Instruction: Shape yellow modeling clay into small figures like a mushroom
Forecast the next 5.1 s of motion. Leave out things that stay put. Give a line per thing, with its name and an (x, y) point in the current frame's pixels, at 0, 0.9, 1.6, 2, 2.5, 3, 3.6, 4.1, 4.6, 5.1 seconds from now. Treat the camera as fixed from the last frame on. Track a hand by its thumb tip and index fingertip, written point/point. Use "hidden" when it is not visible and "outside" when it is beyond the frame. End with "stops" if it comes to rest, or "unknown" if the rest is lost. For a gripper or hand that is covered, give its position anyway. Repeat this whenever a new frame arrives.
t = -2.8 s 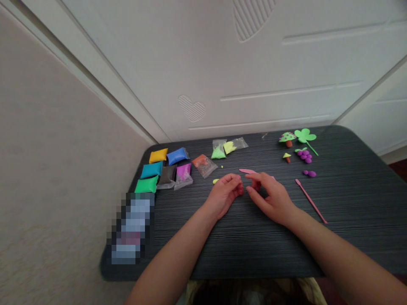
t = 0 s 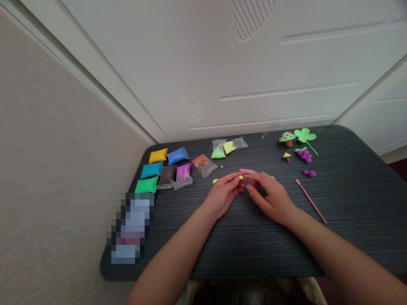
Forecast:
small piece of yellow clay: (241, 178) hidden (246, 182) (245, 182) (246, 180) (292, 104) (296, 116) (310, 132) hidden (303, 136)
left hand: (243, 179)/(246, 173) (247, 183)/(249, 180) (247, 182)/(251, 182) (248, 183)/(251, 181) (248, 178)/(253, 175) (240, 105)/(258, 100) (277, 147)/(317, 98) unknown
right hand: (249, 188)/(242, 178) (248, 189)/(242, 181) (248, 188)/(241, 180) (248, 188)/(241, 180) (250, 184)/(241, 173) (291, 118)/(288, 102) (288, 137)/(296, 106) unknown

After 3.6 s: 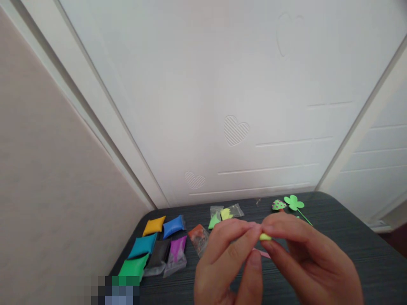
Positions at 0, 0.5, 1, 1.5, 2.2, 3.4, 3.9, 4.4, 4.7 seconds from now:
small piece of yellow clay: (265, 237) (271, 259) (274, 263) (269, 260) (276, 267) (274, 270) (246, 237) stops
left hand: (259, 259)/(269, 237) (261, 267)/(275, 256) (263, 274)/(273, 260) (260, 271)/(271, 260) (274, 295)/(275, 271) (261, 276)/(274, 267) (236, 229)/(245, 227) (238, 235)/(243, 234) (237, 234)/(242, 234)
right hand: (266, 245)/(262, 236) (276, 268)/(268, 259) (273, 264)/(269, 247) (271, 267)/(269, 257) (273, 268)/(275, 260) (271, 270)/(275, 262) (266, 270)/(254, 253) (260, 267)/(247, 247) (260, 267)/(245, 246)

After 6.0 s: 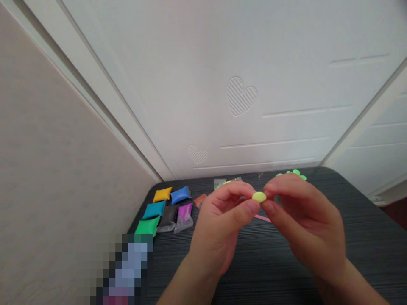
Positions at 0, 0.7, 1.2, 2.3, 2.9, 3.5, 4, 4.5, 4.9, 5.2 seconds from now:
small piece of yellow clay: (259, 197) (257, 195) (263, 200) (265, 205) (270, 204) (270, 204) (264, 200) (266, 194) (252, 197) (256, 203)
left hand: (256, 202)/(255, 196) (259, 198)/(258, 192) (265, 204)/(262, 198) (261, 198)/(267, 202) (269, 208)/(269, 201) (266, 206)/(268, 201) (263, 199)/(264, 199) (260, 208)/(262, 190) (246, 203)/(252, 192) (250, 211)/(255, 193)
right hand: (262, 207)/(265, 190) (265, 205)/(259, 191) (267, 212)/(264, 195) (264, 215)/(267, 199) (266, 213)/(271, 196) (263, 214)/(273, 198) (261, 213)/(267, 195) (275, 192)/(260, 193) (261, 208)/(256, 190) (262, 219)/(259, 197)

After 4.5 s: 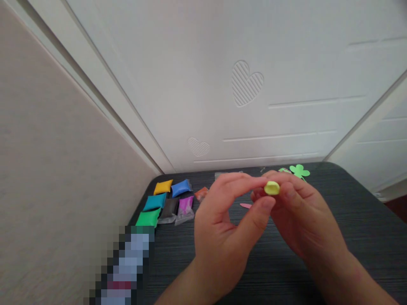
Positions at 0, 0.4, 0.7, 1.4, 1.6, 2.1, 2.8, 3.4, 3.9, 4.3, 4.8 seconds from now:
small piece of yellow clay: (272, 188) (257, 191) (262, 197) (257, 200) (259, 202) (269, 202) (276, 203) (266, 194) (269, 191) (274, 195) (273, 198)
left hand: (265, 202)/(269, 183) (250, 197)/(258, 185) (254, 205)/(263, 186) unknown
right hand: (282, 186)/(266, 187) (266, 203)/(263, 183) (267, 214)/(266, 191) (265, 229)/(261, 197) (269, 227)/(264, 197) (271, 218)/(273, 201) (273, 205)/(271, 203) (269, 209)/(267, 202) (276, 199)/(274, 194) (275, 198)/(275, 200) (271, 200)/(273, 203)

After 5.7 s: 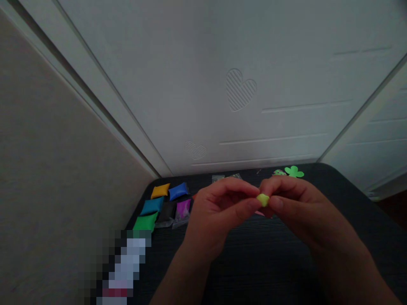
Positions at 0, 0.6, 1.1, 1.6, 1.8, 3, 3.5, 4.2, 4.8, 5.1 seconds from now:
small piece of yellow clay: (263, 200) (263, 199) (263, 198) (258, 189) (258, 185) (260, 188) (252, 185) (254, 186) (254, 187) (255, 184)
left hand: (258, 205)/(259, 192) (257, 204)/(258, 194) (256, 202)/(257, 193) (249, 196)/(255, 187) (255, 203)/(266, 190) (257, 198)/(254, 185) (257, 195)/(251, 184) (257, 196)/(252, 186) (251, 187)/(251, 185) (252, 186)/(252, 183)
right hand: (267, 204)/(265, 201) (266, 201)/(265, 203) (265, 196)/(264, 200) (259, 193)/(259, 192) (260, 192)/(259, 190) (260, 197)/(259, 191) (256, 193)/(258, 188) (259, 200)/(256, 190) (257, 200)/(254, 189) (259, 195)/(259, 188)

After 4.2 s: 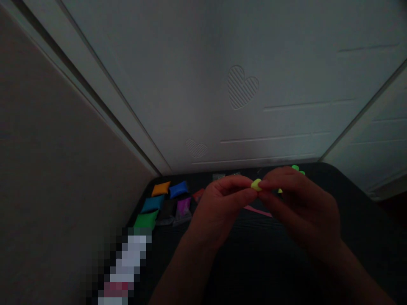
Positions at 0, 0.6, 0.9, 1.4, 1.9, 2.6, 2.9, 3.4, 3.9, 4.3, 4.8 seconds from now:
small piece of yellow clay: (256, 185) (255, 185) (256, 182) (254, 181) (255, 181) (262, 190) (264, 193) (267, 195) (263, 186) (264, 187) (261, 182)
left hand: (258, 194)/(253, 184) (253, 185)/(252, 184) (253, 184)/(253, 182) (252, 185)/(250, 181) (251, 184)/(250, 179) (256, 190)/(254, 184) (258, 191)/(256, 185) (264, 199)/(262, 194) (256, 191)/(254, 180) (258, 194)/(261, 184) (254, 189)/(256, 183)
right hand: (260, 198)/(257, 189) (258, 198)/(255, 187) (260, 193)/(260, 186) (260, 192)/(259, 184) (259, 191)/(260, 185) (265, 191)/(264, 191) (264, 199)/(265, 195) (274, 194)/(268, 196) (264, 195)/(263, 191) (266, 193)/(262, 190) (259, 191)/(259, 186)

